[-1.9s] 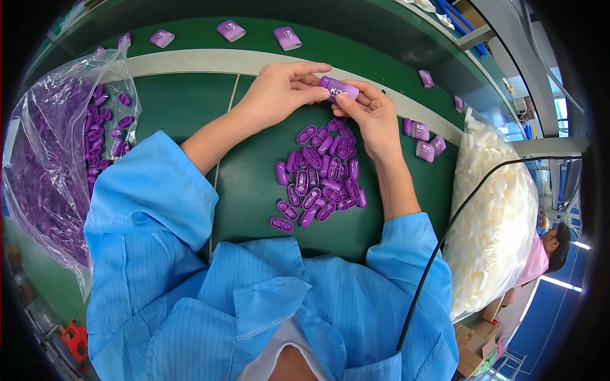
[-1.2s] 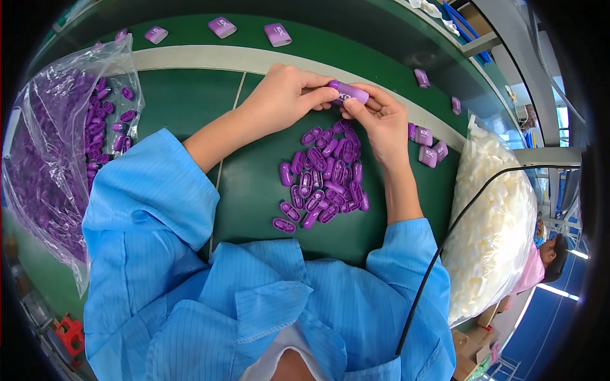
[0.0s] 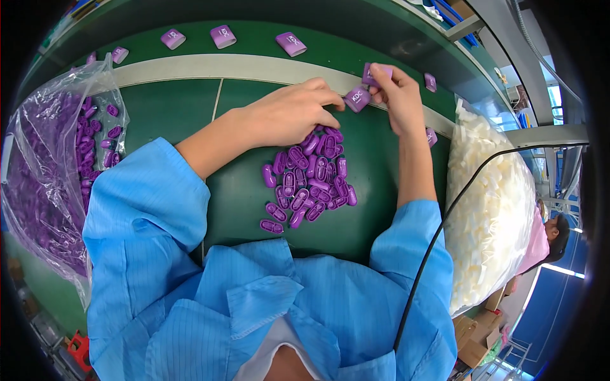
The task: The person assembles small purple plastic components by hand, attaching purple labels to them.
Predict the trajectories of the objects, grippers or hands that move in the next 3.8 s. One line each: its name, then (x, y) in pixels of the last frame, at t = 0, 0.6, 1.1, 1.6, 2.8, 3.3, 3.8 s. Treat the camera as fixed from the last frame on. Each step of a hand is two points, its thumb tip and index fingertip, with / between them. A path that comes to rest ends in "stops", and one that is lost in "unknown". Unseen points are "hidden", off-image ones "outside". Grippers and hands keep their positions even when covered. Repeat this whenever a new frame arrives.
purple KDC shell: (376, 75) (316, 89) (321, 98) (328, 85) (268, 44) stops
purple KDC shell: (430, 82) (430, 82) (430, 82) (430, 82) (332, 91) (329, 95) (331, 100)
dark purple oval cap: hidden (302, 79) (308, 90) (315, 77) hidden hidden hidden
dark purple oval cap: hidden hidden hidden hidden (309, 78) (313, 88) (318, 89)
left hand: (318, 120)/(334, 117) (301, 87)/(308, 70) (307, 100)/(310, 85) (314, 85)/(317, 76) (307, 91)/(312, 72) (313, 99)/(314, 87) (317, 100)/(319, 95)
right hand: (372, 72)/(372, 71) (317, 94)/(315, 82) (323, 106)/(323, 91) (326, 92)/(326, 80) (335, 89)/(335, 81) (330, 102)/(330, 90) (332, 108)/(333, 93)

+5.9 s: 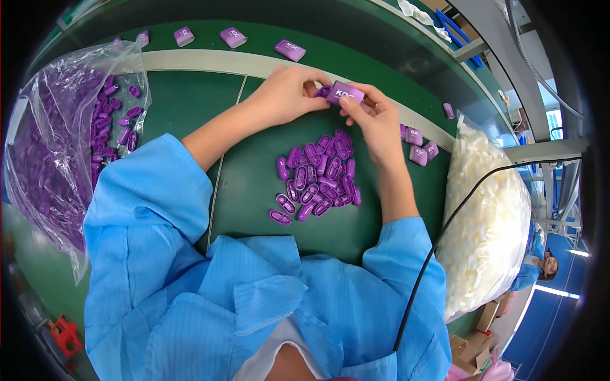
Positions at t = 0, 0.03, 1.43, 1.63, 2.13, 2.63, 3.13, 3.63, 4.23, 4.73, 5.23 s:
purple KDC shell: (346, 94) (344, 95) (345, 110) (343, 104) (322, 56) (284, 47) stops
purple KDC shell: (448, 110) (448, 110) (448, 110) (448, 110) (427, 95) (376, 90) (346, 87) (342, 98) (344, 98) (375, 86) (366, 83)
dark purple oval cap: (322, 92) (321, 94) (335, 103) (331, 97) hidden hidden hidden hidden hidden hidden hidden
dark purple oval cap: hidden hidden hidden hidden hidden hidden (318, 80) (323, 88) (330, 91) hidden hidden
left hand: (322, 106)/(319, 91) (323, 108)/(322, 92) (329, 118)/(330, 97) (331, 105)/(332, 97) (318, 61)/(324, 54) (340, 131)/(342, 122) (325, 91)/(329, 82) (323, 97)/(326, 85) (325, 105)/(328, 81) (360, 97)/(363, 63) (360, 85)/(356, 63)
right hand: (345, 100)/(344, 90) (342, 101)/(342, 91) (343, 119)/(348, 106) (344, 108)/(346, 97) (424, 90)/(435, 86) (381, 91)/(377, 88) (349, 95)/(348, 82) (342, 104)/(342, 92) (343, 105)/(346, 90) (369, 92)/(373, 81) (362, 89)/(366, 77)

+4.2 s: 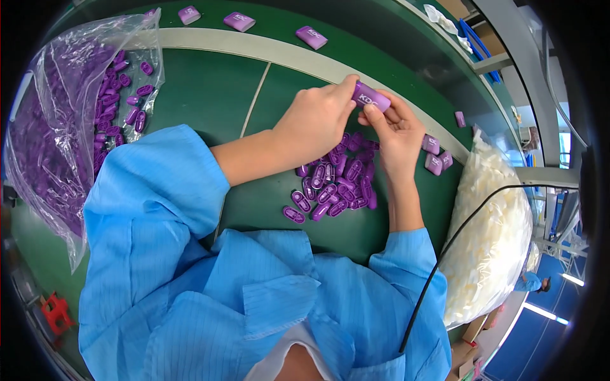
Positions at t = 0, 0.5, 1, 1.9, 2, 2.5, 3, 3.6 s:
purple KDC shell: (371, 98) (401, 91) (392, 86) (367, 61) stops
purple KDC shell: (459, 119) (459, 119) (459, 119) (433, 110) (415, 116) (383, 121) (375, 122) (405, 143)
dark purple oval cap: hidden hidden hidden hidden (348, 135) (353, 99) (350, 105) hidden
left hand: (351, 104)/(357, 79) (386, 100)/(393, 66) (387, 87)/(385, 65) (341, 139)/(361, 137) (336, 131)/(353, 124) (350, 108)/(351, 98) (354, 117)/(343, 111) (359, 130)/(361, 101)
right hand: (368, 106)/(372, 90) (394, 95)/(399, 85) (388, 92)/(393, 80) (436, 109)/(435, 104) (421, 113)/(414, 106) (368, 117)/(371, 103) (362, 126)/(367, 110) (399, 146)/(402, 133)

